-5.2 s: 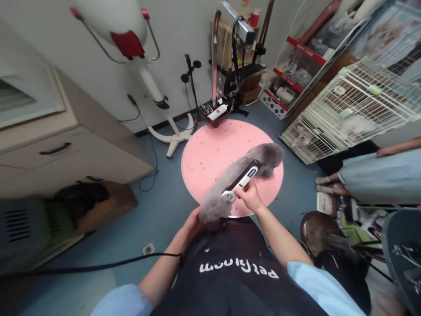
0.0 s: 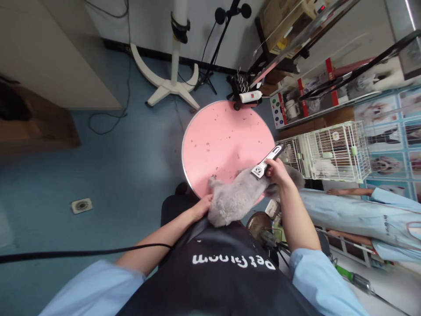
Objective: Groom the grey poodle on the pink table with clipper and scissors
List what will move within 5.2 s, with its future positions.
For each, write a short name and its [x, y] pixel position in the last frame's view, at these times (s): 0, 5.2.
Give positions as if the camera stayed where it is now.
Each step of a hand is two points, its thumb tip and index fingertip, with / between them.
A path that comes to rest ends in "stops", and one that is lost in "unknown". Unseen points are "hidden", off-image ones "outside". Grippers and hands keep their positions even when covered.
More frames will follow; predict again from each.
grey poodle: [245, 191] [255, 200]
left hand: [221, 206]/[224, 200] [224, 204]/[234, 196]

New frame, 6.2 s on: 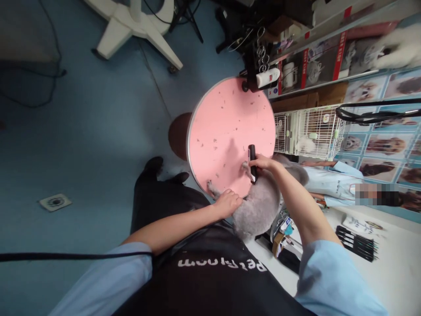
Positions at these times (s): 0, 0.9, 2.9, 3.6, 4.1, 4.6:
black and white hair clipper: hidden [246, 179] [276, 192] [279, 195] [270, 215] [273, 221]
grey poodle: [265, 198] [265, 203] [264, 189] [251, 180] [255, 183] [258, 184]
left hand: [237, 204]/[237, 204] [235, 205]/[236, 204] [245, 212]/[248, 194] [227, 201]/[233, 187] [222, 199]/[236, 193] [226, 196]/[236, 197]

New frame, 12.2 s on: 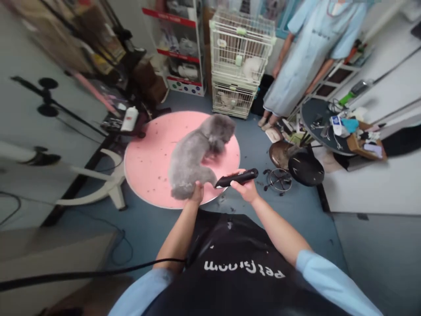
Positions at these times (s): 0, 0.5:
black and white hair clipper: [237, 178] [215, 188]
left hand: [201, 172]/[203, 171] [192, 176]/[193, 176]
right hand: [230, 182]/[231, 175] [206, 192]/[209, 188]

